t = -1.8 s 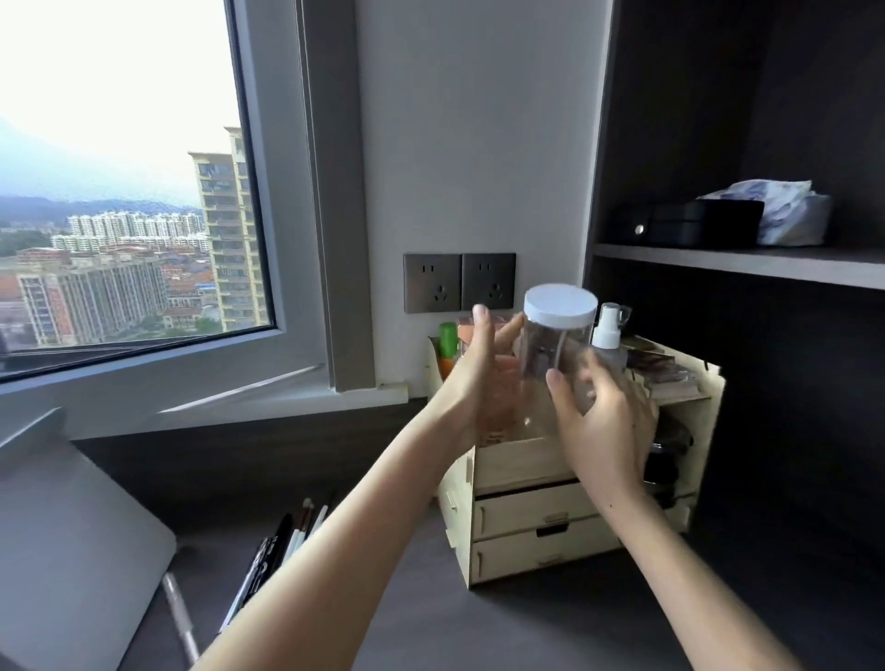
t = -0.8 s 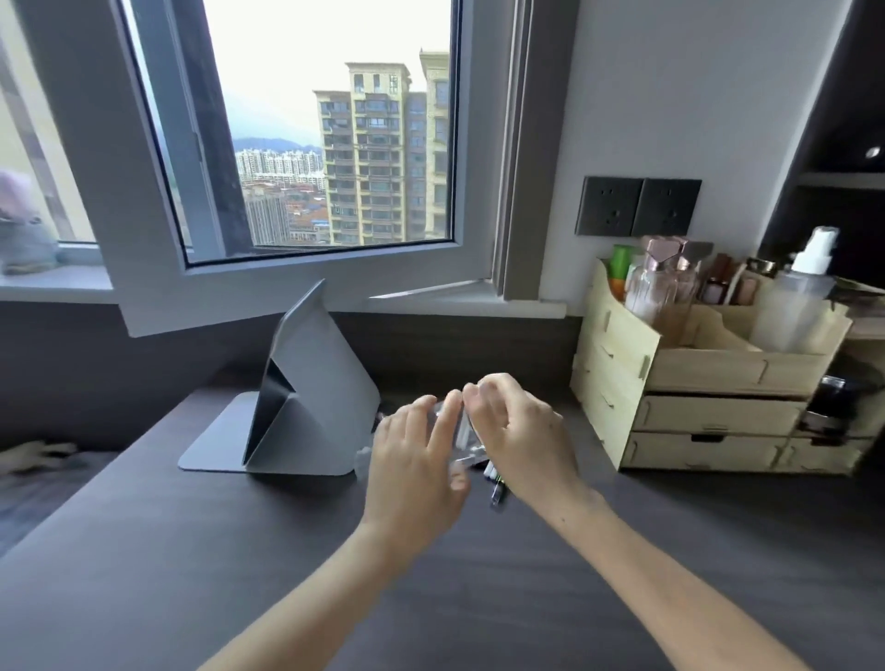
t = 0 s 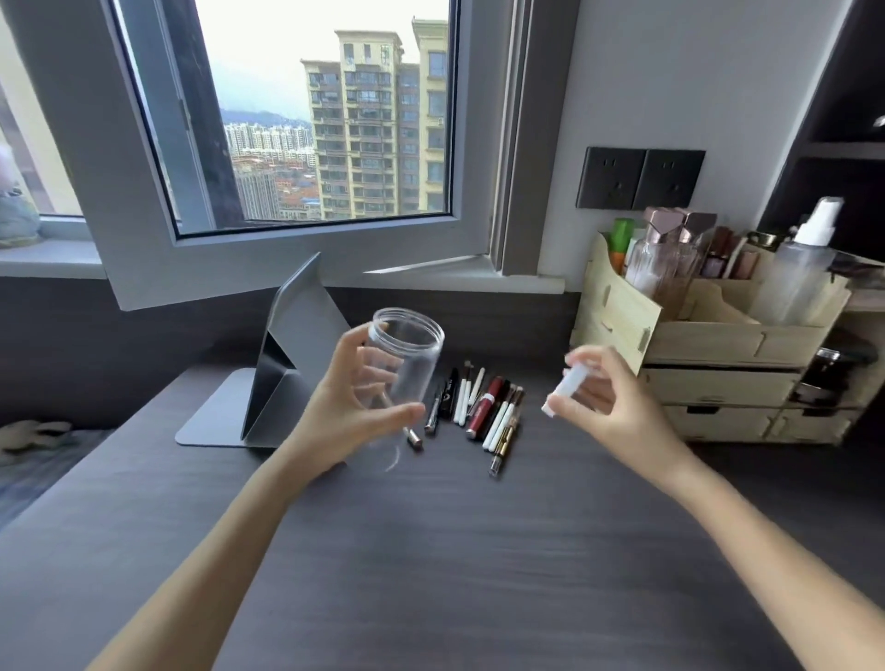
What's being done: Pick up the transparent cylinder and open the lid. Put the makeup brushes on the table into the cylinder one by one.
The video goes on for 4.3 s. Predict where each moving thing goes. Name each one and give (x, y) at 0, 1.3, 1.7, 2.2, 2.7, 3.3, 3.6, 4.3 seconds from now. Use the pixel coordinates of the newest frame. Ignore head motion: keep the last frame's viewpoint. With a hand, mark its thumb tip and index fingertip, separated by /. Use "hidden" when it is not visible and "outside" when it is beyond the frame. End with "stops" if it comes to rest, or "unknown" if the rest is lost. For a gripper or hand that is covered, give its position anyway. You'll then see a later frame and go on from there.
transparent cylinder jar: (394, 385) (396, 400) (404, 407) (404, 407) (357, 385) (378, 388) (414, 415) (375, 388)
white round lid: (566, 390) (528, 444) stops
gold and silver makeup pen: (505, 445) (519, 389) (428, 397) (385, 431) (377, 426) (367, 419) (392, 439) hidden
white makeup pencil: (496, 425) (496, 425) (496, 425) (496, 425) (496, 425) (497, 359) (414, 410) (388, 404)
left hand: (428, 416)/(394, 328) (416, 427)/(368, 357) (422, 438)/(384, 372) (409, 433)/(382, 375) (398, 405)/(339, 360) (409, 417)/(357, 362) (427, 441)/(398, 377) (407, 414)/(355, 364)
right hand: (544, 404)/(557, 369) (528, 374)/(539, 345) (433, 390)/(449, 357) (450, 402)/(442, 405) (521, 420)/(500, 420) (515, 364)/(502, 353) (493, 404)/(466, 403) (496, 399)/(481, 404)

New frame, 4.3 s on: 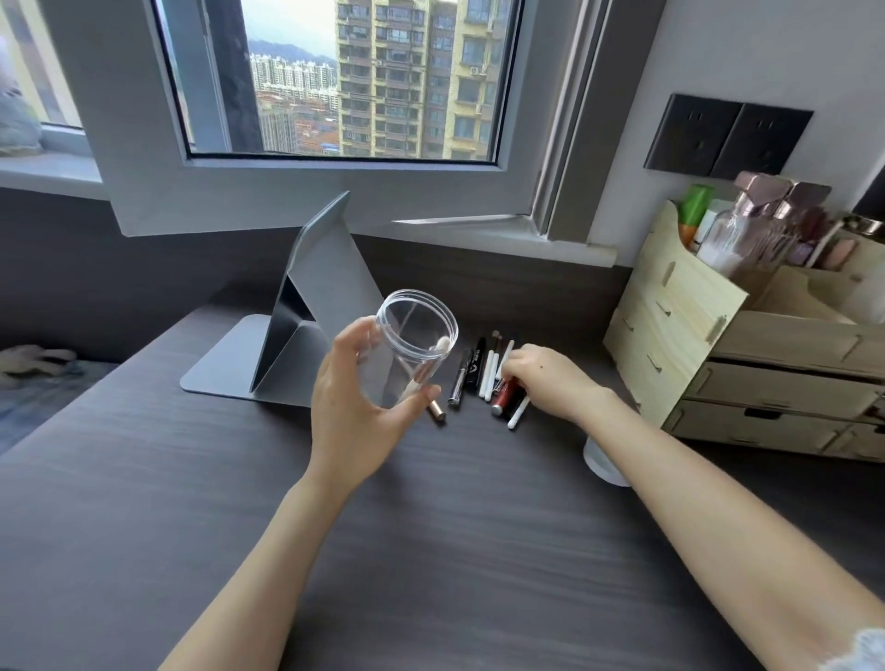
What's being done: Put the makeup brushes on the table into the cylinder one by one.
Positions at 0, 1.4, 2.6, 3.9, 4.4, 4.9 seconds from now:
transparent cylinder jar: (405, 353) (435, 381) (437, 375) (374, 342) (400, 349) (449, 390)
red cosmetic tube: (505, 393) (430, 407) (438, 399) (381, 356) (407, 369) (454, 408)
black and rose-gold makeup pen: hidden (608, 407) (592, 413) (364, 365) (386, 375) (434, 419)
silver makeup pen: (459, 379) hidden hidden hidden (559, 300) (491, 369)
left hand: (439, 387)/(385, 323) (459, 416)/(425, 345) (454, 415)/(415, 342) (421, 371)/(353, 314) (435, 387)/(380, 321) (467, 424)/(434, 347)
right hand: (528, 377)/(511, 380) (463, 380)/(455, 367) (586, 387)/(591, 396) (469, 417)/(461, 413) (595, 276)/(593, 283) (495, 364)/(517, 351)

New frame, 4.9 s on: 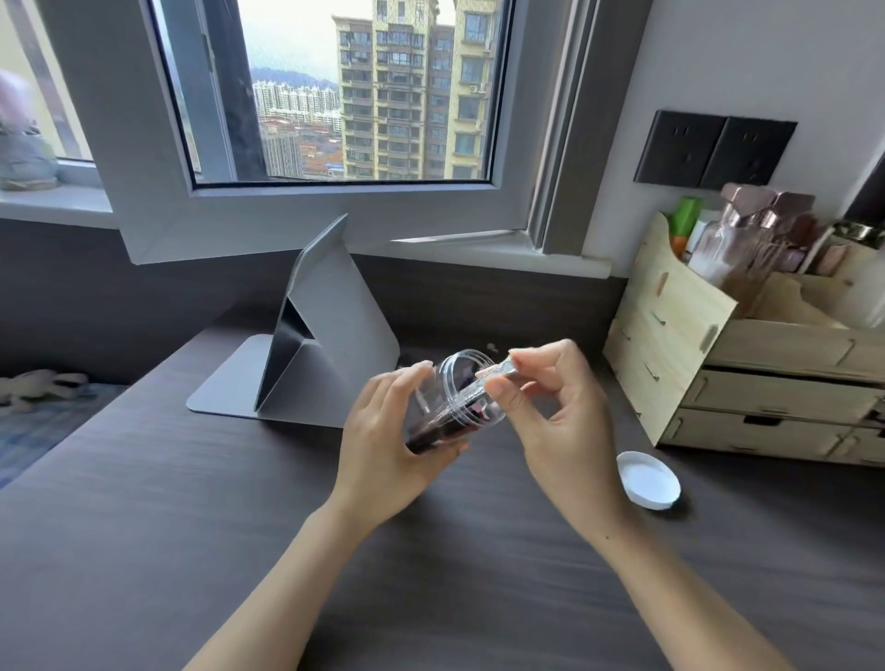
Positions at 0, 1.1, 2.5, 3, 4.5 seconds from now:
transparent cylinder jar: (445, 404) (365, 357) (432, 392) (432, 392) (378, 361)
red cosmetic tube: (451, 422) (370, 370) (440, 413) (440, 412) (393, 378)
black and rose-gold makeup pen: (430, 433) (353, 383) hidden hidden hidden
silver makeup pen: (481, 383) (336, 375) hidden hidden hidden
rose-gold makeup pen: hidden (438, 368) (432, 400) (433, 399) hidden
dark brown makeup pencil: (566, 412) (566, 412) (555, 426) (522, 333) hidden
black makeup pen: (468, 369) (468, 369) hidden hidden (463, 398)
left hand: (464, 437)/(429, 363) (416, 384)/(346, 327) (453, 428)/(410, 360) (451, 427)/(411, 357) (417, 395)/(359, 341)
right hand: (485, 379)/(506, 365) (456, 379)/(450, 402) (584, 435)/(576, 435) (543, 339)/(529, 319) (474, 376)/(461, 372)

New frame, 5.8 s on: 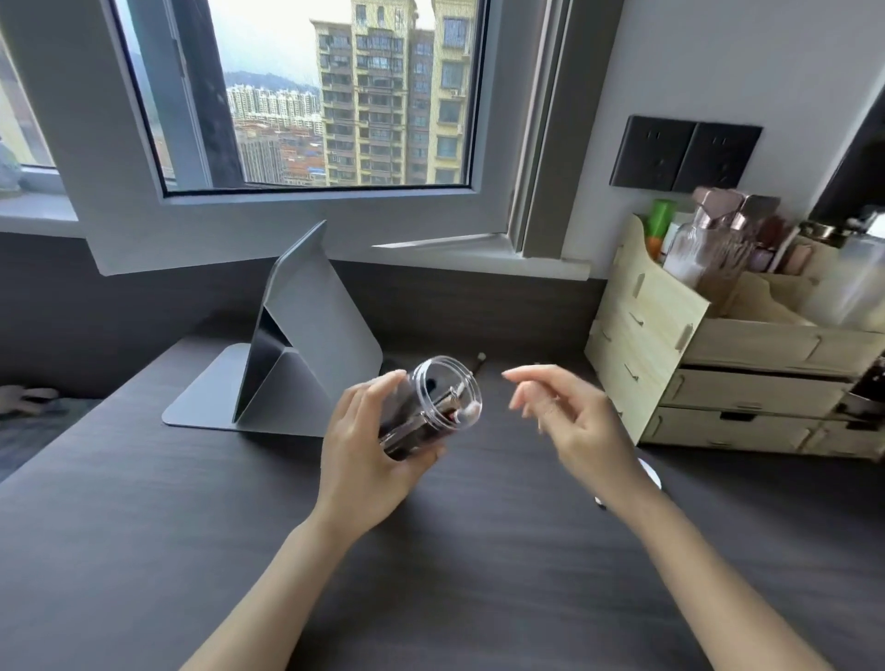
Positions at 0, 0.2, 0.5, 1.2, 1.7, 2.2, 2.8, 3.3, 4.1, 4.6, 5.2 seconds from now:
transparent cylinder jar: (426, 408) (411, 398) (413, 400) (416, 410) (413, 399) (410, 397) (419, 400) (408, 395) (418, 403) (404, 389) (397, 388)
red cosmetic tube: (434, 430) (422, 419) (424, 420) (423, 419) (421, 419) (418, 418) (427, 422) (417, 415) (426, 427) (417, 409) (410, 407)
white slim makeup brush: (600, 501) (600, 501) (589, 459) (452, 390) hidden hidden hidden hidden hidden hidden hidden
white pointed makeup brush: (554, 385) (554, 385) (554, 385) (554, 385) (549, 383) (581, 319) (424, 397) hidden hidden hidden hidden
white makeup brush with pale tip: hidden (534, 402) (534, 402) (534, 402) (534, 402) (534, 402) (534, 402) (526, 414) (506, 320) (408, 371) (397, 368)
white makeup brush with rounded tip: (476, 368) (476, 368) (476, 368) (476, 368) (476, 368) (476, 368) (476, 368) (476, 368) (462, 383) (457, 388) (502, 350)
left hand: (443, 446)/(404, 373) (432, 438)/(390, 370) (434, 440)/(393, 371) (442, 445)/(402, 374) (431, 437)/(387, 372) (430, 434)/(385, 370) (437, 440)/(393, 373) (428, 434)/(382, 369) (438, 443)/(397, 377) (427, 430)/(383, 365) (425, 427)/(376, 364)
right hand: (519, 384)/(500, 381) (564, 408)/(575, 406) (561, 410)/(572, 419) (442, 387)/(434, 396) (546, 379)/(562, 378) (553, 329)/(560, 325) (497, 337)/(486, 352) (531, 390)/(533, 394) (512, 314)/(516, 309) (475, 342)/(465, 353) (497, 358)/(494, 362)

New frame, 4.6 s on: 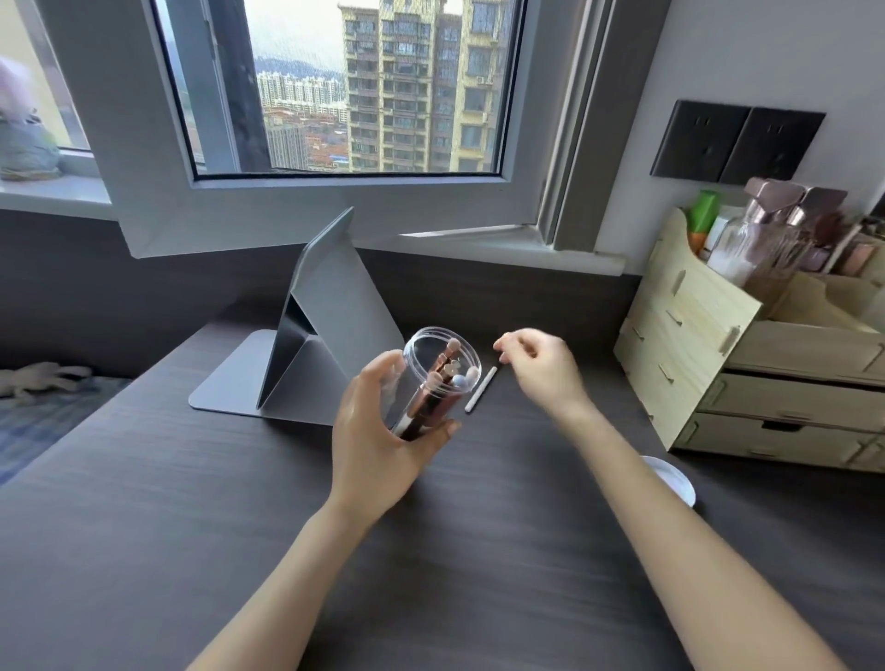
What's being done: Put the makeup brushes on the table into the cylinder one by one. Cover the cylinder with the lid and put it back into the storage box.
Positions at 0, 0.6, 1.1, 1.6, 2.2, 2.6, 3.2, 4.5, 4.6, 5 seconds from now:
transparent cylinder jar: (430, 383) (423, 382) (441, 413) (449, 401) (453, 402) (451, 414) (455, 473) (551, 451) (598, 427) (879, 259)
white round lid: (672, 480) (672, 480) (672, 480) (649, 480) (544, 331) (485, 372) (506, 389) (607, 374) (666, 355) outside
red cosmetic tube: (442, 404) (436, 402) (448, 412) (459, 422) (467, 423) (471, 429) (454, 513) (517, 545) hidden hidden
white makeup brush with pale tip: (440, 367) (426, 363) (452, 378) (477, 393) (491, 392) hidden hidden hidden hidden hidden
white makeup brush with rounded tip: (484, 385) (533, 346) (471, 379) (449, 398) (450, 397) hidden hidden hidden hidden hidden
left hand: (452, 426)/(410, 358) (450, 423)/(402, 357) (474, 446)/(432, 370) (471, 447)/(427, 372) (482, 450)/(440, 371) (488, 458)/(449, 373) (501, 478)/(486, 411) (604, 477)/(573, 399) (650, 455)/(601, 370) (841, 315)/(807, 212)
right hand: (503, 337)/(492, 348) (525, 354)/(523, 359) (450, 379)/(448, 388) (614, 497)/(638, 450) (545, 347)/(568, 340) (484, 402)/(509, 385) (491, 410)/(484, 364) (549, 349)/(563, 356) (593, 331)/(605, 333) outside

